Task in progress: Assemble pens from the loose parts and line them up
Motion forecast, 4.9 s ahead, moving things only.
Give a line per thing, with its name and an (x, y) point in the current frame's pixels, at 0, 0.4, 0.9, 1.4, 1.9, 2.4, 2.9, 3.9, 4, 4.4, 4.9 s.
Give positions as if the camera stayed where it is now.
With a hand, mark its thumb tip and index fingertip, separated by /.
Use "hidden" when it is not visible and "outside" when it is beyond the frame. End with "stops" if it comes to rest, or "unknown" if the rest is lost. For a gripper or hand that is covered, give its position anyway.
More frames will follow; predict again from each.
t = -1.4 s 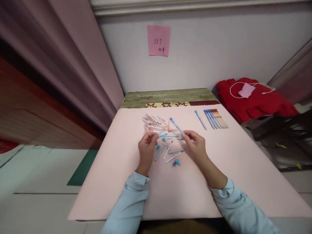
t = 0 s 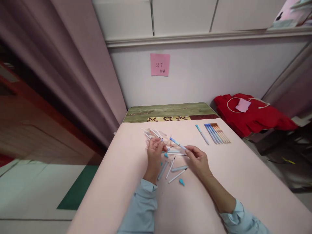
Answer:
blue pen with darker blue end: (179, 144) (177, 147) (175, 148) (173, 150) (173, 148) (192, 133) (209, 129) (206, 128) (206, 128) (209, 133) (209, 133)
small dark blue pen topper: (161, 140) (162, 142) (163, 142) (163, 143) (164, 141) (188, 123) (205, 122) (204, 123) stops
left hand: (163, 141)/(162, 138) (160, 142)/(162, 140) (161, 142)/(162, 139) (162, 143)/(163, 140) (166, 145)/(163, 137) (151, 147)/(147, 142) (150, 155)/(148, 151) (151, 155)/(149, 152) (151, 155)/(149, 152) (151, 156)/(150, 153) (145, 157)/(143, 154)
right hand: (186, 151)/(185, 149) (186, 153)/(183, 151) (184, 154)/(183, 152) (180, 157)/(180, 154) (181, 155)/(181, 154) (199, 143)/(198, 143) (212, 136)/(212, 138) (211, 136)/(210, 136) (211, 136)/(210, 136) (206, 139)/(207, 141) (188, 152)/(188, 154)

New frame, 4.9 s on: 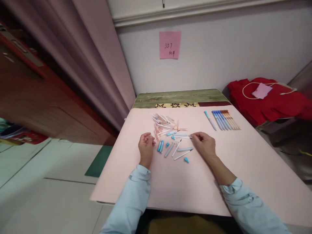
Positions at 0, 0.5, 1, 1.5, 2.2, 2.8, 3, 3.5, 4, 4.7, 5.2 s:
pale blue pen barrel: (181, 136) (181, 136) (181, 136) (181, 136) (179, 138) (177, 140) (177, 141) (178, 138) stops
left hand: (152, 137)/(150, 134) (152, 136)/(150, 136) (152, 137)/(150, 136) (151, 137)/(150, 136) (152, 138)/(151, 136) (152, 139)/(151, 137) (152, 138)/(151, 136) (153, 137)/(151, 135) (167, 134)/(168, 135) (168, 136)/(168, 136) (170, 133)/(168, 133)
right hand: (193, 135)/(193, 136) (193, 136)/(193, 137) (191, 138)/(190, 140) (192, 137)/(191, 137) (176, 134)/(175, 132) (175, 140)/(172, 138) (183, 137)/(180, 134) (196, 135)/(194, 134) (195, 136)/(193, 136) (192, 138)/(190, 138) (191, 137)/(189, 137)

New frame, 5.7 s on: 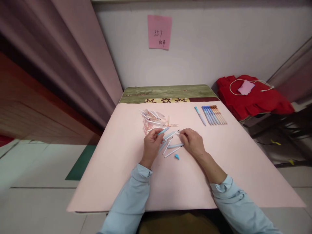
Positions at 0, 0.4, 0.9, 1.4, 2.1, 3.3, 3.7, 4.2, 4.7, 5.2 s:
light blue pen cap: (163, 131) (169, 135) (171, 135) (172, 137) (173, 138) (149, 126) (148, 126) (140, 125) (140, 143) (143, 125)
left hand: (164, 133)/(163, 131) (169, 137)/(169, 135) (171, 138)/(169, 135) (171, 140)/(171, 138) (172, 141)/(175, 138) (153, 129)/(151, 127) (152, 130)/(149, 126) (144, 129)/(141, 127) (135, 144)/(139, 143) (144, 128)/(144, 126)
right hand: (182, 134)/(181, 136) (181, 135)/(180, 135) (180, 136)/(179, 135) (180, 136)/(180, 135) (179, 137)/(179, 136) (181, 124)/(181, 125) (176, 131)/(175, 130) (177, 132)/(176, 131) (179, 132)/(178, 133) (178, 133)/(176, 131)

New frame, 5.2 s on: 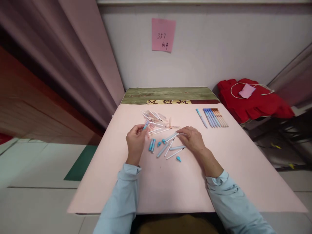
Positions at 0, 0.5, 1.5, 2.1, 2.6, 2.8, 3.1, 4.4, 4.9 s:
light blue pen cap: (146, 126) (149, 127) (148, 127) (150, 126) (155, 130) (155, 130) (153, 129) (145, 127) (145, 128)
pale blue pen barrel: (171, 136) (171, 136) (171, 136) (165, 132) (169, 139) stops
left hand: (146, 130)/(146, 127) (148, 129)/(148, 126) (149, 130)/(148, 127) (154, 130)/(151, 128) (156, 131)/(156, 129) (156, 132)/(156, 128) (154, 130)/(154, 127) (147, 129)/(146, 127) (147, 130)/(146, 127)
right hand: (180, 135)/(178, 133) (180, 136)/(178, 137) (181, 135)/(180, 134) (172, 137)/(168, 132) (172, 137)/(171, 136) stops

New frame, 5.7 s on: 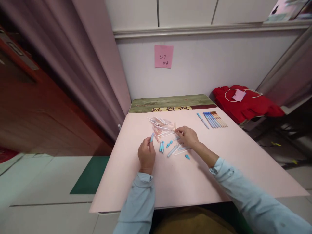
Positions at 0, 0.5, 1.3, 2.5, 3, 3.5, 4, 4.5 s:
light blue pen cap: (152, 138) (154, 141) (154, 141) (159, 144) (160, 143) (158, 141) stops
pale blue pen barrel: (177, 138) (177, 138) (177, 138) (177, 138) (177, 138) (183, 137) (181, 137) (199, 121)
white pen refill: (184, 137) (184, 137) (184, 137) (184, 137) (184, 137) (187, 136) (190, 134) (192, 133)
left hand: (153, 143)/(152, 138) (155, 144)/(156, 140) (153, 145)/(155, 141) (154, 149)/(156, 146) (154, 147)/(155, 144) (178, 139)/(179, 138) (180, 142)/(181, 143) (185, 139)/(185, 139)
right hand: (179, 132)/(176, 132) (174, 134)/(173, 133) (175, 134)/(174, 134) (192, 134)/(190, 134) (187, 136)/(185, 136) (186, 137)/(185, 136) (187, 137)/(183, 136) (202, 125)/(199, 124)

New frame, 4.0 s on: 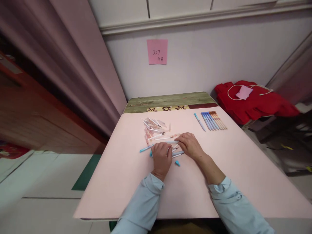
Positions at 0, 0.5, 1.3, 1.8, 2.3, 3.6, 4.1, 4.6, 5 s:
pale blue pen barrel: (171, 142) (191, 125) (184, 131) (181, 133) (181, 134) (169, 143) (181, 131) (188, 129) (185, 128)
white pen refill: (181, 142) (184, 139) (163, 133) (163, 134) (165, 135) (160, 137) (176, 126) (186, 122) (185, 123)
left hand: (171, 148)/(172, 148) (178, 143)/(178, 144) (159, 139)/(159, 139) (160, 138)/(160, 138) (161, 139)/(161, 139) (160, 138)/(159, 137) (145, 136)/(143, 134) (142, 144)/(142, 145) (145, 139)/(145, 141)
right hand: (179, 141)/(176, 140) (196, 129)/(194, 127) (191, 130)/(189, 129) (188, 131)/(186, 131) (186, 132)/(185, 132) (173, 146)/(172, 145) (182, 135)/(182, 134) (186, 133)/(187, 132) (185, 132)/(184, 133)

